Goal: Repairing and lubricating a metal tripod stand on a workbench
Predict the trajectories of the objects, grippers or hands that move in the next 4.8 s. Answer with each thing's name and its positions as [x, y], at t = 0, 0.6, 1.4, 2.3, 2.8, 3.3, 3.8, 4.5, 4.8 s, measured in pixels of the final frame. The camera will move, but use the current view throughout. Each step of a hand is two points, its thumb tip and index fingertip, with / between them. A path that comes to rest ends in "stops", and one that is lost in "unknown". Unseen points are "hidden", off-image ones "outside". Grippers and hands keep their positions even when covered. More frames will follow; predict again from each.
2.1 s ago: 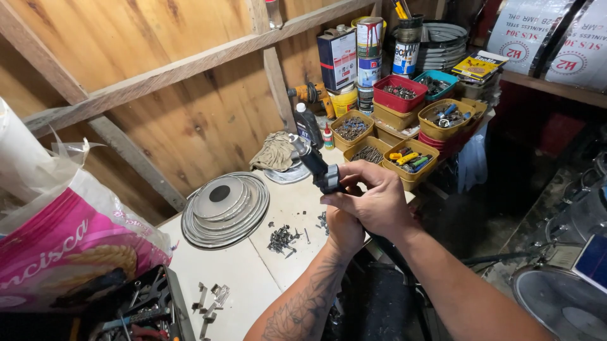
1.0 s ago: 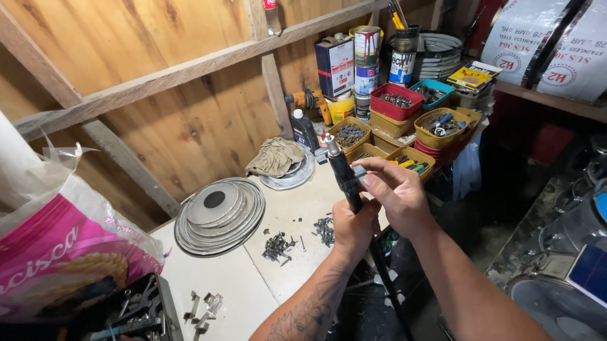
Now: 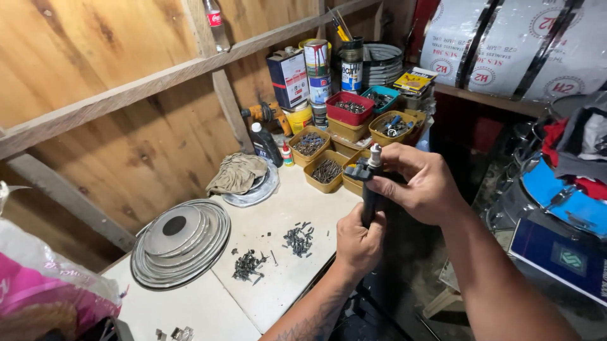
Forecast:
black metal tripod stand: [363, 251] [367, 254] [353, 229] [366, 249] [372, 253] [371, 248] stops
left hand: [378, 213]/[374, 223] [383, 216]/[378, 229] [353, 160]/[359, 177] [379, 202]/[374, 221] [387, 207]/[385, 227] [386, 200]/[384, 217] [384, 197]/[380, 217] [379, 191]/[376, 210] [373, 188]/[371, 207]
right hand: [369, 182]/[370, 165] [378, 181]/[374, 169] [395, 176]/[385, 163] [369, 188]/[370, 158] [364, 187]/[372, 187] [354, 177]/[361, 179] [363, 177]/[361, 169] [363, 167]/[356, 156] [353, 164]/[350, 149]

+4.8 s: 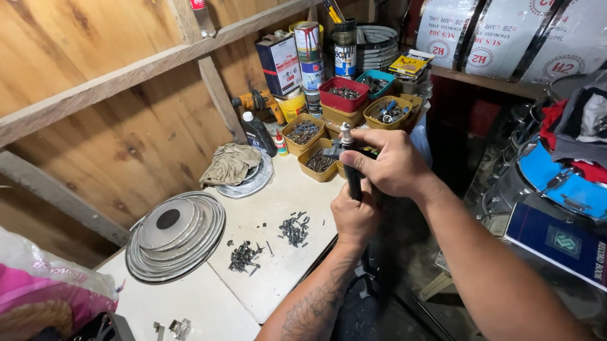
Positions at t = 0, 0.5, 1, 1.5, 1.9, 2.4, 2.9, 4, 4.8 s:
black metal tripod stand: [361, 237] [365, 236] [349, 228] [346, 221] [344, 210] [347, 208] [349, 209] [355, 206] [324, 200]
left hand: [365, 178]/[364, 197] [367, 184]/[363, 196] [335, 154]/[333, 173] [319, 130]/[326, 155] [316, 108]/[323, 135] [303, 93]/[306, 126] [308, 90]/[309, 131] [355, 119]/[346, 152] [267, 92]/[274, 129]
right hand: [342, 154]/[340, 138] [340, 157]/[346, 138] [369, 175]/[373, 152] [366, 263]/[374, 259] [367, 252]/[378, 243] [383, 266]/[388, 263] [382, 266]/[386, 261] [376, 236]/[383, 250] [360, 221]/[373, 237]

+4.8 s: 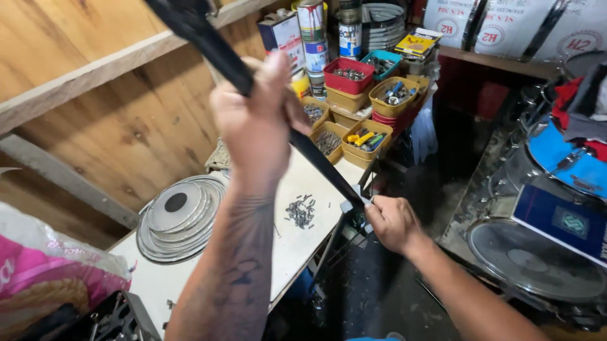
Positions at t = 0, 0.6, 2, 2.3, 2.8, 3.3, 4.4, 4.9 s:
black metal tripod stand: [337, 180] [251, 155] [227, 133] [227, 128] [228, 144] [229, 143] [225, 132] [225, 132]
left hand: [283, 63]/[290, 103] [134, 36]/[148, 51] [171, 73]/[184, 80] [190, 64]/[188, 85] [212, 93]/[213, 110] [224, 107]/[226, 121] [208, 286]/[203, 289] unknown
right hand: [370, 203]/[383, 218] [314, 163]/[337, 177] [300, 131]/[296, 141] [278, 143]/[273, 149] [258, 160]/[253, 159] [255, 157]/[250, 154] [268, 165]/[266, 165] [257, 169]/[261, 169]

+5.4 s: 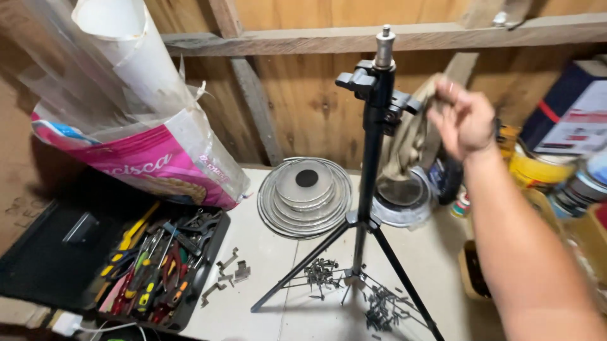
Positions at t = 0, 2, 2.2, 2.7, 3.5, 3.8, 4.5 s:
black metal tripod stand: [365, 197] [365, 197] [366, 207] [369, 204] [362, 202] [362, 202] [356, 212]
beige cloth rag: [414, 133] [350, 122] [357, 158] [375, 131] [327, 149] [345, 141] [373, 151]
left hand: [268, 339]/[261, 333] [322, 203]/[324, 169] [359, 205]/[366, 191] [342, 190]/[358, 182] [385, 164]/[394, 146] [384, 165]/[391, 150] [364, 176]/[373, 163]
right hand: [463, 93]/[437, 78] [360, 147]/[387, 46] [347, 121]/[376, 86] [374, 95]/[397, 92] [394, 109]/[393, 7] [366, 104]/[363, 74] [420, 99]/[422, 87]

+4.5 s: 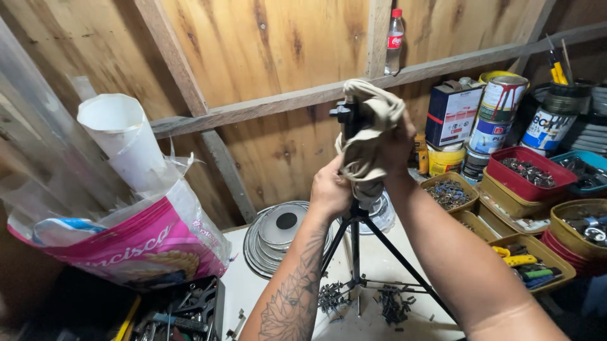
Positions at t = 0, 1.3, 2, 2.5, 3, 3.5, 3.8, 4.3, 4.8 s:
beige cloth rag: [368, 137] [368, 219] [466, 262] [350, 276] [354, 262] [365, 291] [362, 293] [361, 269] [363, 264]
left hand: [354, 170]/[355, 162] [354, 188]/[351, 173] [360, 201]/[350, 182] [359, 198]/[353, 190] [354, 199]/[352, 190] [362, 204]/[362, 201] [365, 203]/[362, 194] stops
right hand: [374, 111]/[371, 106] [364, 213]/[364, 200] [453, 277]/[451, 262] [344, 269]/[358, 250] [345, 231]/[349, 228] [364, 258]/[359, 270] [360, 256]/[356, 265] [361, 257]/[361, 263] [351, 261]/[354, 260]

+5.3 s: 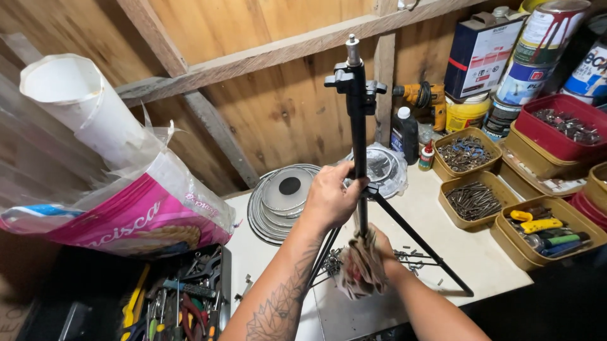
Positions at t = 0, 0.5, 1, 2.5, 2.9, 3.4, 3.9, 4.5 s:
black metal tripod stand: [361, 177] [359, 182] [362, 185] [362, 185] [361, 185] [356, 182] [351, 186] [350, 185]
beige cloth rag: [362, 265] [383, 273] [387, 308] [424, 190] [395, 170] stops
left hand: [363, 180]/[363, 167] [360, 198]/[345, 165] [372, 261]/[376, 252] [373, 214]/[354, 181] [374, 176]/[363, 179] [374, 167]/[355, 172] [366, 120]/[349, 139] [357, 119]/[339, 137]
right hand: [353, 244]/[356, 237] [401, 238]/[393, 234] [383, 276]/[379, 257] [424, 176]/[423, 176] [407, 177]/[406, 166] [358, 173]/[360, 172] [337, 195]/[343, 184] [338, 202]/[342, 187]

